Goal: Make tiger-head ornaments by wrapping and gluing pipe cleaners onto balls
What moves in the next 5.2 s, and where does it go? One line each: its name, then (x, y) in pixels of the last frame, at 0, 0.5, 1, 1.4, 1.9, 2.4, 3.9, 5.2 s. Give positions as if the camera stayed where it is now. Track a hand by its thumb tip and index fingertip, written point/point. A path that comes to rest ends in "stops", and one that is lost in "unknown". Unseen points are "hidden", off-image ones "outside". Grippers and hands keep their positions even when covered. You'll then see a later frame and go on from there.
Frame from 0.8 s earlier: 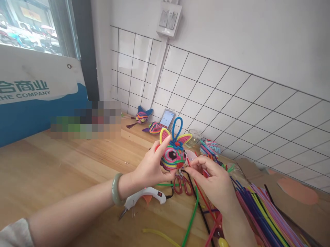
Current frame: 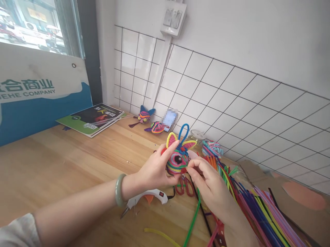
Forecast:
multicolored tiger-head ornament: (177, 160) (169, 145) (172, 150) (171, 151) (169, 148) (164, 141) (172, 157) (170, 151)
green pipe cleaner: (157, 184) (157, 184) (157, 184) (157, 184) (157, 184) (149, 184) hidden (185, 189)
left hand: (178, 175)/(179, 140) (175, 150)/(160, 127) (175, 145)/(165, 134) (175, 145)/(164, 135) (172, 141)/(164, 132) (166, 134)/(162, 129) (175, 148)/(176, 147) (176, 154)/(165, 138)
right hand: (189, 168)/(188, 175) (185, 195)/(180, 199) (183, 167)/(174, 158) (183, 168)/(172, 156) (181, 165)/(180, 166) (161, 184)/(156, 186) (179, 165)/(175, 162) (178, 164)/(174, 162)

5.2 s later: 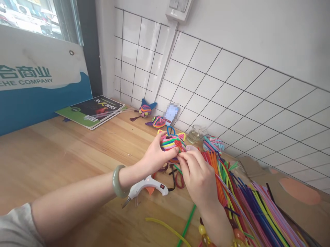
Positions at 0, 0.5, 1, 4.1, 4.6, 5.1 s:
multicolored tiger-head ornament: (172, 145) (167, 139) (165, 135) (176, 147) (176, 147) (172, 142)
left hand: (179, 148)/(168, 132) (171, 134)/(166, 130) (163, 127)/(170, 131) (179, 141)/(177, 137) (182, 142)/(178, 141) (177, 135)/(175, 133)
right hand: (181, 158)/(177, 156) (234, 169)/(224, 173) (210, 201)/(211, 201) (186, 160)/(178, 151) (185, 160)/(178, 151) (185, 159)/(182, 156)

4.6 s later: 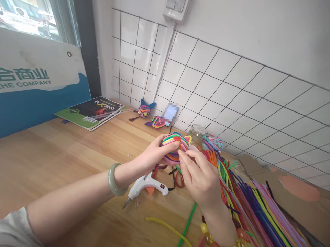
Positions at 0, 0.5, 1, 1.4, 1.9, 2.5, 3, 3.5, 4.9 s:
multicolored tiger-head ornament: (175, 147) (171, 142) (172, 143) (171, 140) (169, 141) (171, 147) (171, 150) (161, 136) hidden
white hot glue gun: (145, 184) (145, 184) (145, 184) (145, 184) (145, 184) (145, 184) (145, 184) (142, 183) (195, 153)
left hand: (181, 141)/(177, 140) (176, 135)/(173, 133) (180, 144)/(172, 132) (181, 146)/(172, 130) (175, 134)/(169, 131) (180, 143)/(173, 138) (181, 148)/(175, 144) (166, 126)/(168, 130) unknown
right hand: (184, 159)/(177, 151) (184, 158)/(181, 155) (180, 156)/(178, 156) (176, 154)/(175, 159) (183, 153)/(179, 155) (179, 156)/(178, 153) (180, 157)/(177, 155) (157, 186)/(159, 188) (191, 161)/(189, 169)

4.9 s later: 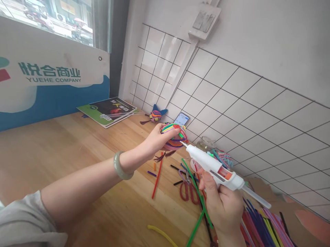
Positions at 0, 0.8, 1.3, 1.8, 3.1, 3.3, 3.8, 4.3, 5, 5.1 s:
white hot glue gun: (212, 167) (209, 165) (209, 165) (209, 165) (209, 166) (210, 166) (220, 166) (220, 168) (149, 201) (154, 201)
right hand: (204, 174)/(200, 182) (202, 173)/(199, 167) (202, 172)/(200, 162) (202, 171)/(200, 163) (204, 171)/(201, 161) (204, 171)/(201, 162) (212, 171)/(204, 178) (225, 170)/(212, 182) (156, 201)/(162, 210) (163, 192)/(168, 201)

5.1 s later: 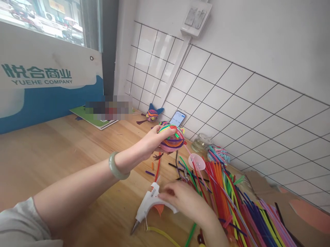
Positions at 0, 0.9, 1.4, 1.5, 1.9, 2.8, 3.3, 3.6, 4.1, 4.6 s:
multicolored tiger-head ornament: (171, 138) (182, 154) (182, 156) stops
left hand: (178, 129)/(172, 130) (191, 148)/(182, 147) (190, 150)/(182, 148) (189, 150)/(182, 149) (190, 152)/(182, 150) (188, 152)/(181, 150) stops
right hand: (161, 192)/(166, 200) (192, 169)/(187, 158) (193, 171)/(186, 161) (193, 172)/(186, 161) (192, 172)/(186, 163) (192, 171)/(185, 163) stops

